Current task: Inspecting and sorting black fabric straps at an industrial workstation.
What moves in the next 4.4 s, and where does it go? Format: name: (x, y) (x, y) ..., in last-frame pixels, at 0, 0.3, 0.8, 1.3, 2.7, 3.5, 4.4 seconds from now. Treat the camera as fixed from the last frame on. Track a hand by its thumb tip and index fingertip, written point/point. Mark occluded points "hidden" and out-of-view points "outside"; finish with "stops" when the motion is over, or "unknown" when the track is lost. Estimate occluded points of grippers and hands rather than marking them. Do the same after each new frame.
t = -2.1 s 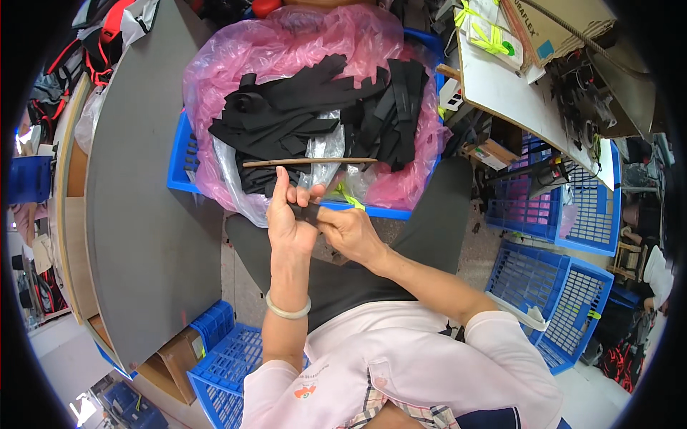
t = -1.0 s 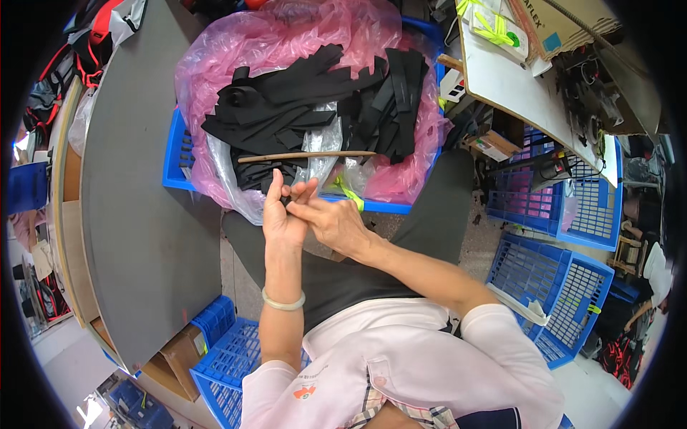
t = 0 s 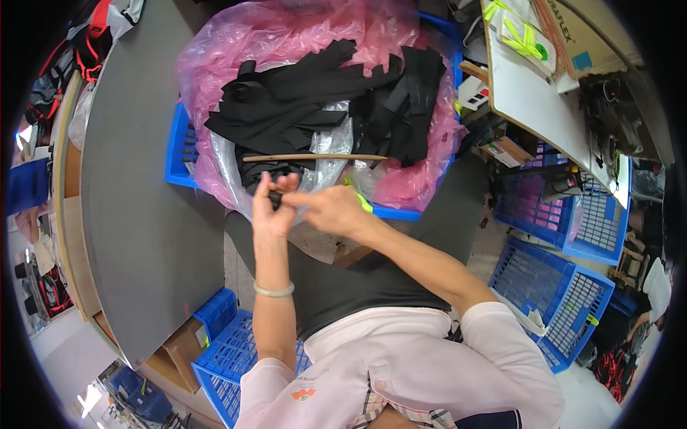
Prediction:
wooden stick: (315, 157) (306, 161) (314, 218) (309, 223) (313, 191) (314, 155) (314, 155)
short black fabric sleeve: (275, 198) (252, 193) (230, 200) (212, 208) (187, 205) (304, 180) (321, 198)
left hand: (266, 172)/(271, 190) (231, 176)/(247, 187) (207, 182)/(225, 196) (220, 182)/(236, 207) (184, 199)/(199, 182) (282, 199)/(277, 168) (282, 177)/(314, 167)
right hand: (317, 204)/(309, 189) (361, 176)/(364, 171) (390, 239)/(381, 224) (391, 245)/(381, 229) (387, 215)/(381, 200) (324, 184)/(328, 175) (340, 198)/(346, 197)

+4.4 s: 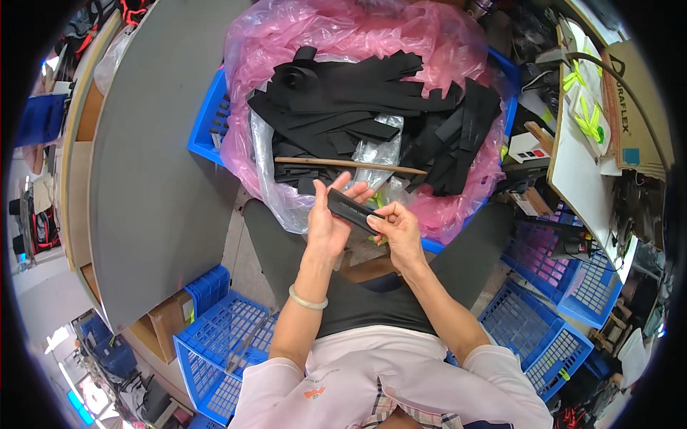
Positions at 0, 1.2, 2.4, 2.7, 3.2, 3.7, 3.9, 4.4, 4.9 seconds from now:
short black fabric sleeve: (353, 211) (302, 211) (333, 132) (421, 180) (297, 78) (395, 191) (395, 209) (346, 207) (347, 213)
long black fabric strap: hidden (398, 96) (538, 123) (545, 166) (526, 268) (434, 230) (432, 237) (436, 279) (413, 315)
left hand: (318, 182)/(351, 177) (311, 202)/(324, 194) (345, 121)/(352, 121) (430, 168)/(444, 167) (323, 75)/(329, 74) (416, 208)/(419, 185) (421, 232)/(421, 215) (366, 190)/(375, 203) (361, 187)/(375, 185)
right hand: (372, 216)/(378, 216) (355, 104)/(354, 88) (566, 117)/(582, 119) (578, 164)/(588, 152) (539, 249)/(541, 253) (439, 214)/(442, 211) (436, 235)/(440, 232) (433, 255)/(437, 250) (401, 254)/(411, 258)

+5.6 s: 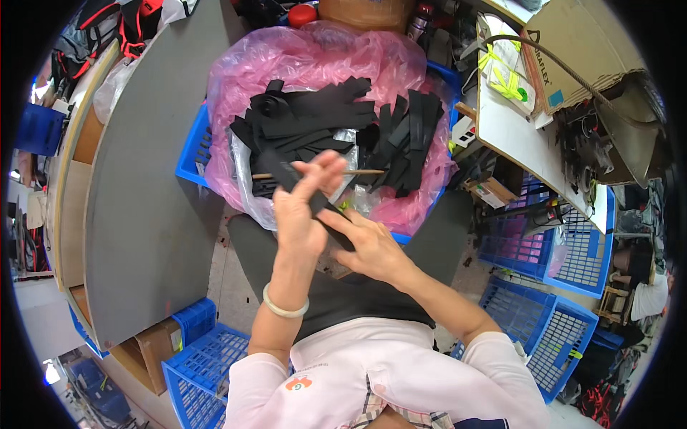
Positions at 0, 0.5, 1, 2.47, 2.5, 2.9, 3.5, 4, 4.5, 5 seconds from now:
short black fabric sleeve: (295, 184) (298, 189) (320, 200) (358, 261) (358, 259) (361, 227) (372, 203) (416, 131) stops
long black fabric strap: (338, 234) (333, 225) (362, 241) (378, 228) (376, 226) (365, 204) (371, 191) (416, 135) stops
left hand: (322, 173)/(313, 170) (326, 176)/(326, 168) (353, 189)/(361, 187) (384, 272)/(384, 276) (383, 268)/(384, 275) (372, 246)/(383, 252) (382, 219)/(391, 227) (302, 183)/(297, 184) (254, 203)/(255, 205) (272, 204)/(269, 199)
right hand: (329, 245)/(328, 212) (333, 231)/(325, 218) (341, 246)/(345, 235) (401, 201)/(390, 192) (393, 198)/(382, 188) (363, 192)/(363, 195) (375, 186)/(381, 196) (411, 132)/(416, 124) (294, 207)/(296, 202) (284, 189)/(283, 190)

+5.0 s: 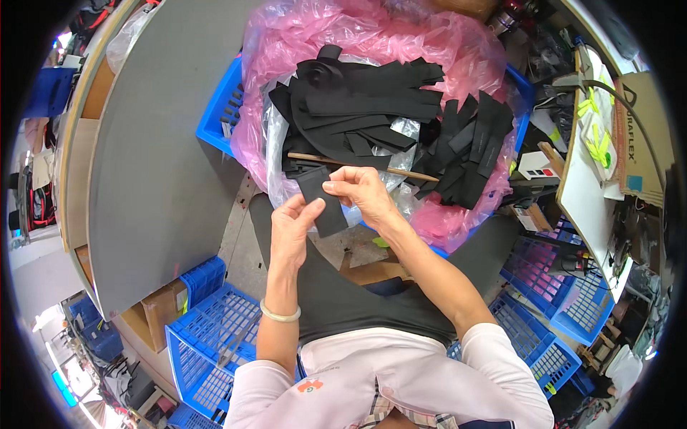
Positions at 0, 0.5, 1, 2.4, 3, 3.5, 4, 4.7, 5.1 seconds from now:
short black fabric sleeve: (322, 201) (351, 206) (379, 213) (405, 256) (416, 249) (416, 251) (407, 251) (381, 203) (410, 212)
bunch of black fabric straps: hidden (432, 140) (432, 140) (432, 140) (432, 140) (428, 139) (478, 104) (336, 107) hidden
left hand: (313, 200)/(310, 191) (346, 202)/(349, 196) (367, 213)/(373, 205) (395, 260)/(396, 254) (407, 252)/(411, 245) (404, 250)/(408, 245) (393, 249)/(398, 245) (365, 219)/(367, 221) (397, 227)/(393, 223)
right hand: (330, 186)/(329, 185) (383, 234)/(387, 209) (414, 230)/(418, 216) (438, 148)/(439, 147) (443, 145)/(452, 140) (421, 141)/(437, 117) (481, 111)/(477, 97) (375, 226)/(384, 219) (405, 227)/(409, 218)

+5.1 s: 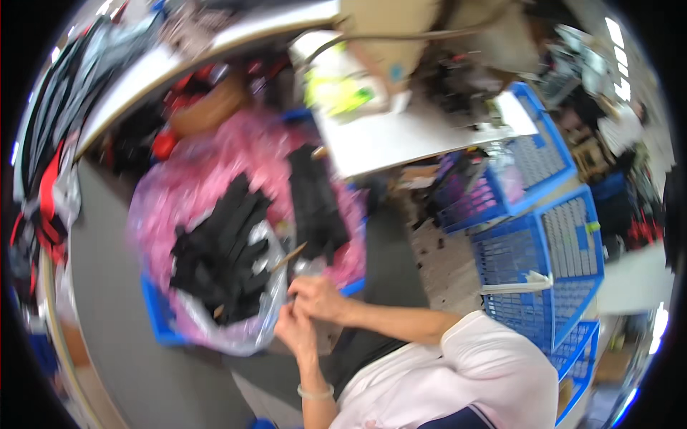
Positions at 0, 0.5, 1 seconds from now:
short black fabric sleeve: (292, 292) (306, 279) (309, 291)
left hand: (295, 307)/(293, 307) (312, 286)/(310, 289) (299, 288)/(300, 293)
right hand: (297, 303)/(292, 297) (321, 278)/(320, 274) (305, 284)/(310, 289)

